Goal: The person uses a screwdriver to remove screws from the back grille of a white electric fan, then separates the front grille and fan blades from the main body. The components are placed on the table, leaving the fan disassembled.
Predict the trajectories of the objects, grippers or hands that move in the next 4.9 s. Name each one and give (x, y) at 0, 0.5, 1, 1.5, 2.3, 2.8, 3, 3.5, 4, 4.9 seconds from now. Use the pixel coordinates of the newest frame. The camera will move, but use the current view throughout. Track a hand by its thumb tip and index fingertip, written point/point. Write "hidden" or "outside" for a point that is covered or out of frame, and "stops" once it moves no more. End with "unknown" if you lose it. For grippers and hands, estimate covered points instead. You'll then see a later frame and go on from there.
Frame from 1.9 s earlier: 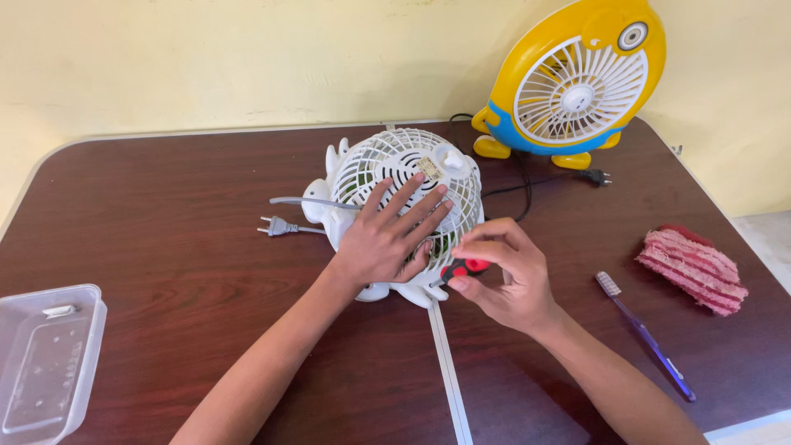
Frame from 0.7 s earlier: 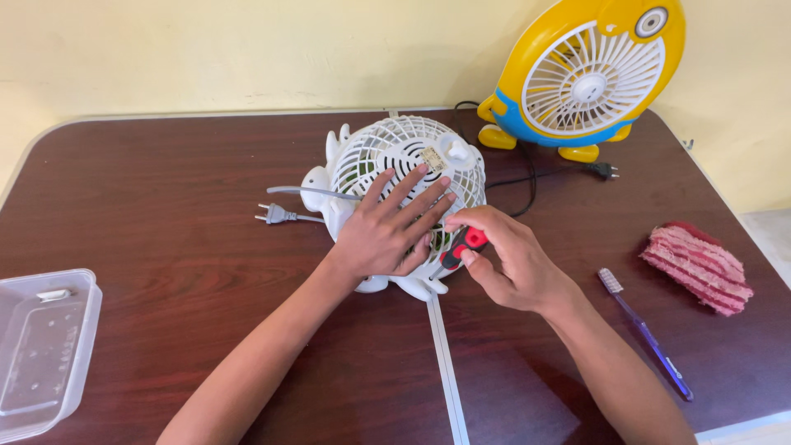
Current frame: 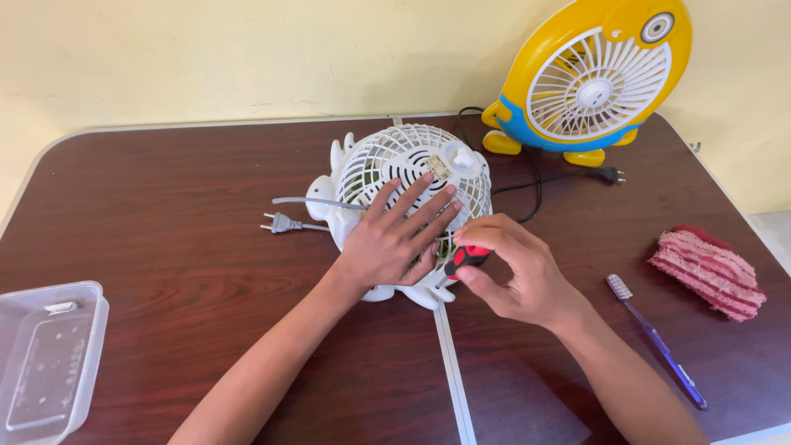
red and black screwdriver: (457, 263) (464, 263) (459, 264) (464, 265) (457, 264) (458, 261) (462, 257) (463, 252) (472, 236) (446, 274)
left hand: (433, 243)/(455, 202) (434, 244)/(458, 203) (434, 245)/(457, 202) (434, 244)/(459, 203) (416, 215)/(427, 167) (394, 208)/(393, 154) (397, 209)/(397, 155) (399, 212)/(399, 156) (412, 235)/(423, 177) (428, 229)/(440, 186)
right hand: (460, 269)/(463, 239) (482, 262)/(473, 233) (472, 260)/(465, 235) (458, 261)/(458, 229) (475, 264)/(466, 236) (466, 258)/(466, 222) (470, 247)/(470, 206) (487, 252)/(484, 204) (475, 233)/(483, 186) (450, 280)/(459, 239)

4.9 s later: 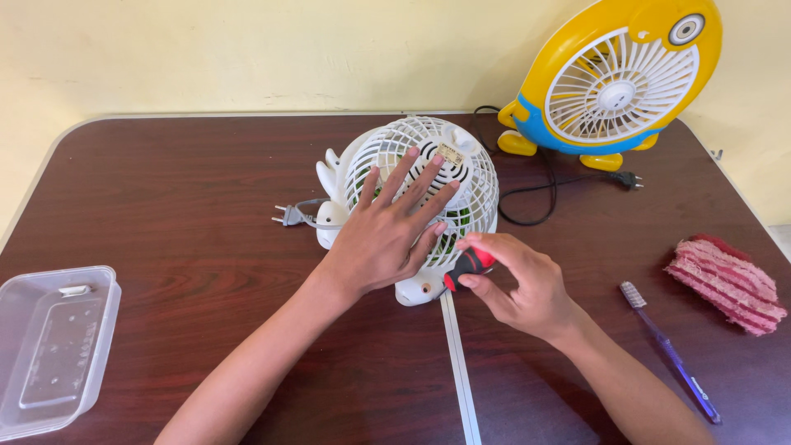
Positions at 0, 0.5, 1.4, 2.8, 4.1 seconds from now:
right hand: (463, 279)/(474, 238) (462, 279)/(477, 242) (445, 252)/(461, 234) (447, 264)/(479, 230) (447, 264)/(448, 236)

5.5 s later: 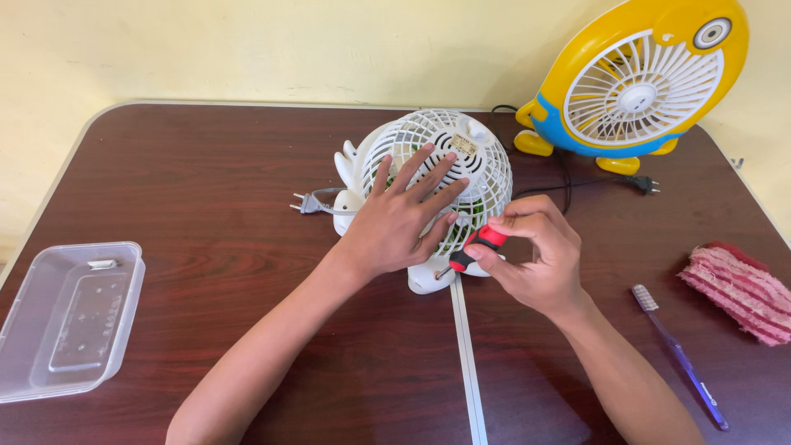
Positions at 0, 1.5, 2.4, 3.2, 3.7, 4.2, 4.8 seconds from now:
right hand: (470, 244)/(495, 226) (478, 255)/(486, 225) (482, 263)/(476, 232) (482, 263)/(476, 231) (465, 260)/(466, 226) (465, 271)/(461, 225) (466, 265)/(478, 219)

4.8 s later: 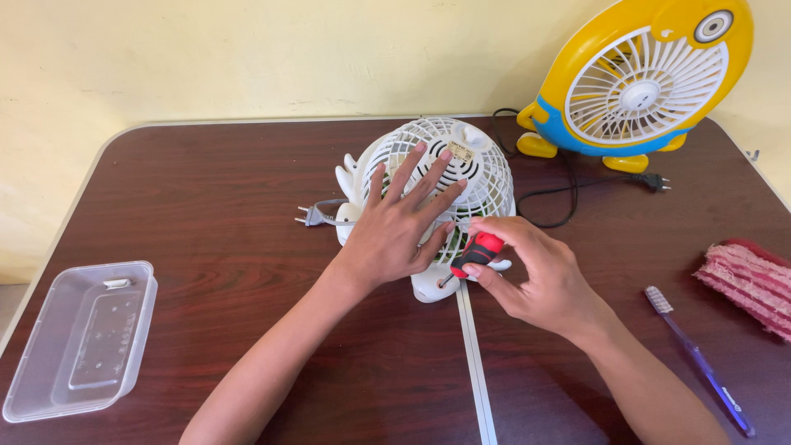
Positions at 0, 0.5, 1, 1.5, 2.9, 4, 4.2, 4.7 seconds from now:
red and black screwdriver: (468, 261) (465, 264) (467, 263) (467, 264) (539, 250) (536, 231) stops
right hand: (466, 270)/(475, 223) (480, 267)/(468, 232) (486, 263)/(474, 211) (484, 269)/(474, 222) (560, 239)/(579, 194) (520, 224)/(562, 203) (525, 222)/(551, 197) (537, 218)/(534, 180)

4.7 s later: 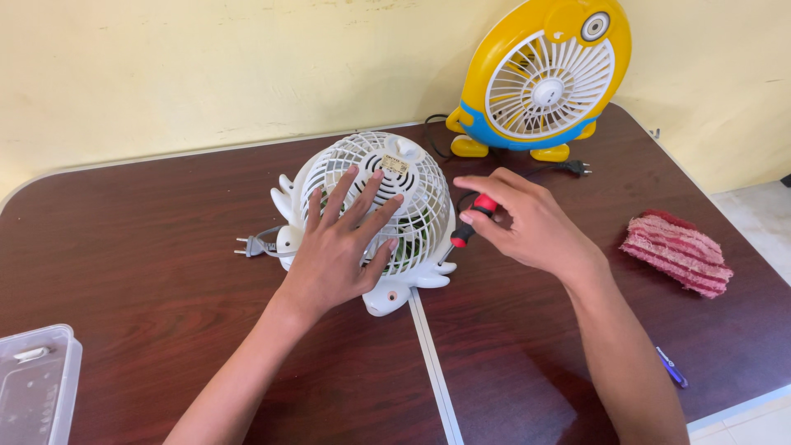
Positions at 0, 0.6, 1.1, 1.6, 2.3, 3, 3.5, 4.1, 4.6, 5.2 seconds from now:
red and black screwdriver: (466, 227) (469, 226) (467, 227) (467, 227) (407, 273) (401, 275) (410, 269) (478, 205) (499, 218) (411, 279)
left hand: (391, 242)/(401, 198) (391, 243)/(399, 198) (392, 245)/(400, 200) (387, 239)/(396, 200) (388, 243)/(398, 200) (388, 245)/(397, 199) (380, 238)/(385, 186) (368, 280)/(360, 176) (377, 272)/(372, 182) (384, 268)/(384, 206)
right hand: (468, 219)/(460, 184) (468, 223)/(476, 172) (467, 222)/(458, 186) (476, 220)/(478, 176) (393, 284)/(402, 240) (409, 276)/(397, 234) (412, 267)/(400, 229) (476, 189)/(480, 154) (526, 208)/(568, 170) (408, 281)/(413, 245)

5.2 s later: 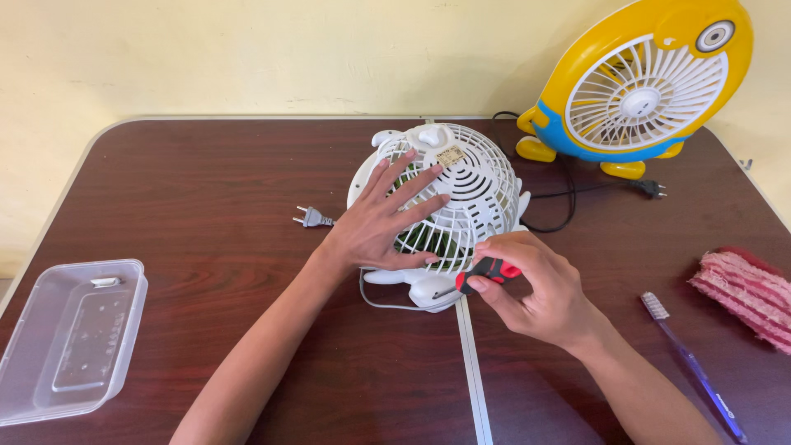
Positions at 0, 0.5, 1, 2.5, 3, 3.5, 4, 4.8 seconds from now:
red and black screwdriver: (476, 277) (470, 272) stops
right hand: (471, 278)/(485, 243) (451, 282)/(495, 238) (484, 277)/(485, 249) (480, 269)/(480, 245) (476, 273)/(479, 246) (472, 271)/(481, 241) (463, 274)/(481, 247) (464, 271)/(482, 246)

